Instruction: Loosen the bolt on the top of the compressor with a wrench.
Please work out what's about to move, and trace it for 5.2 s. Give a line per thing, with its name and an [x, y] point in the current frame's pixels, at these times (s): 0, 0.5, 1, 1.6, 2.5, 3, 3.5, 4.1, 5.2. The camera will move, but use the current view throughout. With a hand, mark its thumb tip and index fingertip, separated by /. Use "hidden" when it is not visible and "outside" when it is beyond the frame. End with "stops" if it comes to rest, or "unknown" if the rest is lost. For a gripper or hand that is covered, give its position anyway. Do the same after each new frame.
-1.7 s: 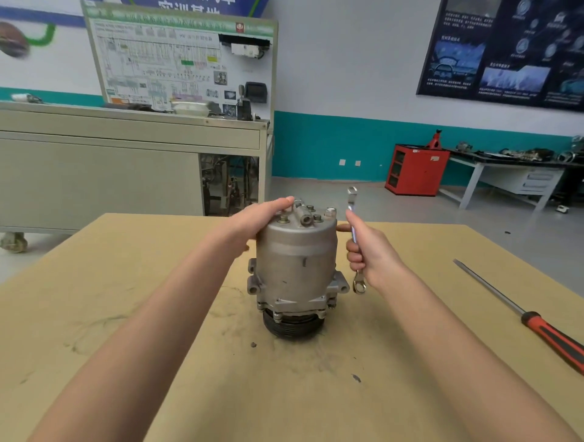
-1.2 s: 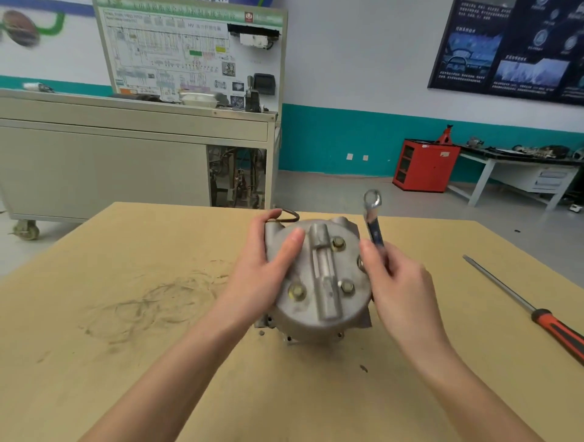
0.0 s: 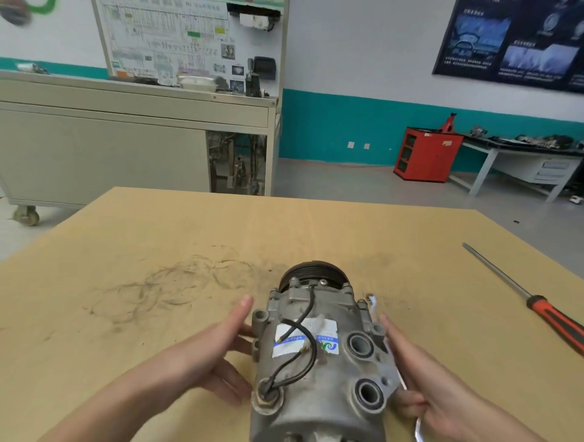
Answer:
grey metal compressor with black pulley: [319, 355] [312, 304] [307, 267] [289, 268] [292, 259] stops
silver double-ended ring wrench: [396, 366] [368, 290] [349, 240] [345, 246] [431, 216] [396, 216] [387, 266] [394, 250] [382, 266]

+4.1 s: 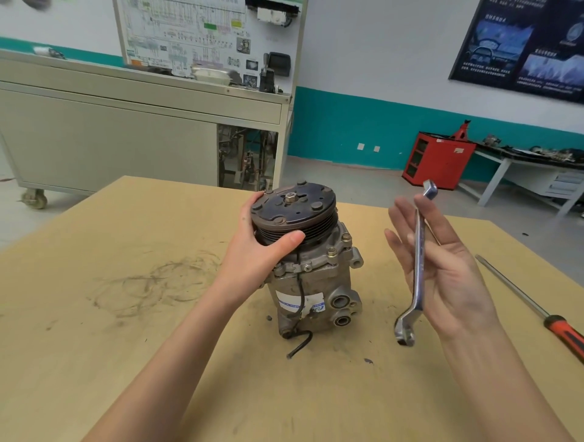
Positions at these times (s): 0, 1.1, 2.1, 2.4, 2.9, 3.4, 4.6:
silver double-ended ring wrench: [419, 262] [410, 280] [416, 307] [408, 221] [444, 212] [402, 310] [417, 300]
left hand: [301, 234]/[265, 188] [301, 233]/[263, 186] [323, 245]/[256, 197] [322, 246]/[257, 197] stops
right hand: [409, 235]/[408, 198] [355, 251]/[339, 252] [371, 274]/[362, 261] [377, 224]/[388, 213] [442, 182]/[413, 208] [370, 281]/[367, 273] [395, 269]/[365, 260]

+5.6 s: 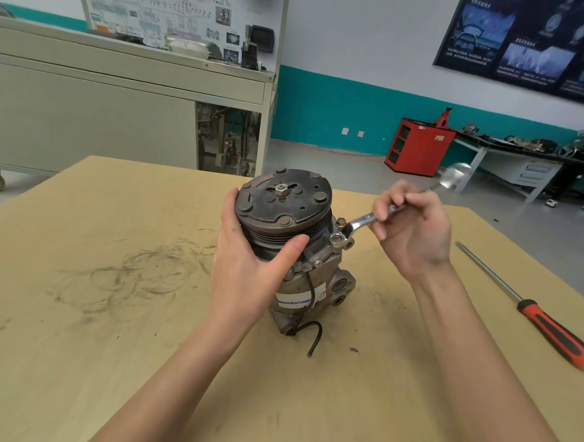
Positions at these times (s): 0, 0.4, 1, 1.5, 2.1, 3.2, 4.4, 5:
silver double-ended ring wrench: [397, 207] [396, 192] [434, 256] [425, 241] [433, 226] [361, 189] [371, 191] [411, 293]
right hand: [397, 195]/[398, 205] [400, 160]/[381, 187] [409, 251]/[400, 253] [412, 236]/[403, 235] [418, 203]/[386, 217] [360, 174]/[359, 183] [369, 175]/[364, 185] [386, 263]/[364, 254]

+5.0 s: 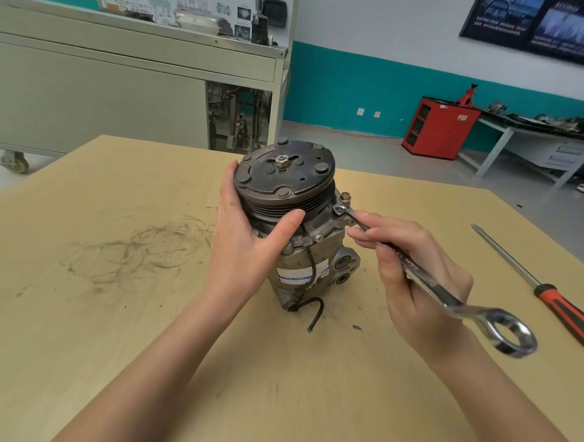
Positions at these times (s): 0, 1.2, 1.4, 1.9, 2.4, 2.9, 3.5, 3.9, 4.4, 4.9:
silver double-ended ring wrench: [412, 266] [416, 164] [426, 236] [415, 187] [408, 154] [394, 279] [355, 167] [419, 255] [378, 169] [437, 180]
right hand: [386, 234]/[365, 226] [416, 139]/[385, 161] [380, 209]/[359, 214] [405, 175]/[390, 186] [415, 129]/[384, 157] [364, 248]/[346, 244] [352, 142]/[343, 153] [378, 228]/[356, 229] [374, 157]/[373, 156] [409, 150]/[384, 174]

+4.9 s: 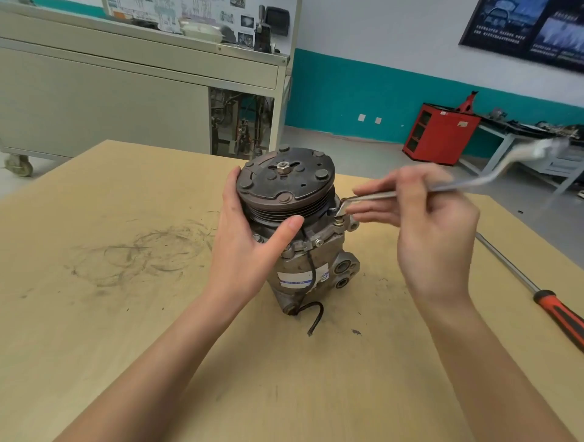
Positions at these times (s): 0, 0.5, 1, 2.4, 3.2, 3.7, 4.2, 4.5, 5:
silver double-ended ring wrench: [433, 188] [436, 218] [415, 148] [436, 240] [382, 283] [435, 227] [380, 162] [428, 226] [395, 181]
right hand: [406, 159]/[382, 182] [415, 194]/[405, 197] [416, 121]/[387, 152] [406, 213]/[372, 207] [362, 261]/[354, 243] [420, 203]/[395, 215] [382, 140]/[368, 160] [393, 207]/[371, 199] [395, 166]/[381, 177]

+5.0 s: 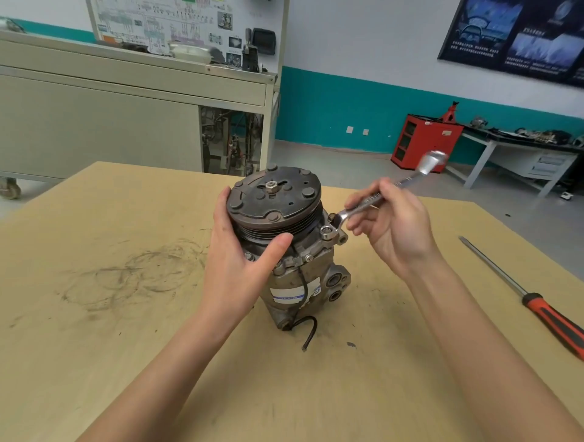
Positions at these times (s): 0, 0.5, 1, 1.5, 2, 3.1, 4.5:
silver double-ended ring wrench: [380, 195] [415, 187] [367, 295] [343, 186] [391, 259] [402, 254] [363, 299]
right hand: [379, 181]/[366, 193] [396, 167]/[364, 192] [341, 267]/[338, 255] [338, 170]/[335, 182] [358, 237]/[341, 227] [366, 233]/[341, 232] [329, 268]/[340, 250]

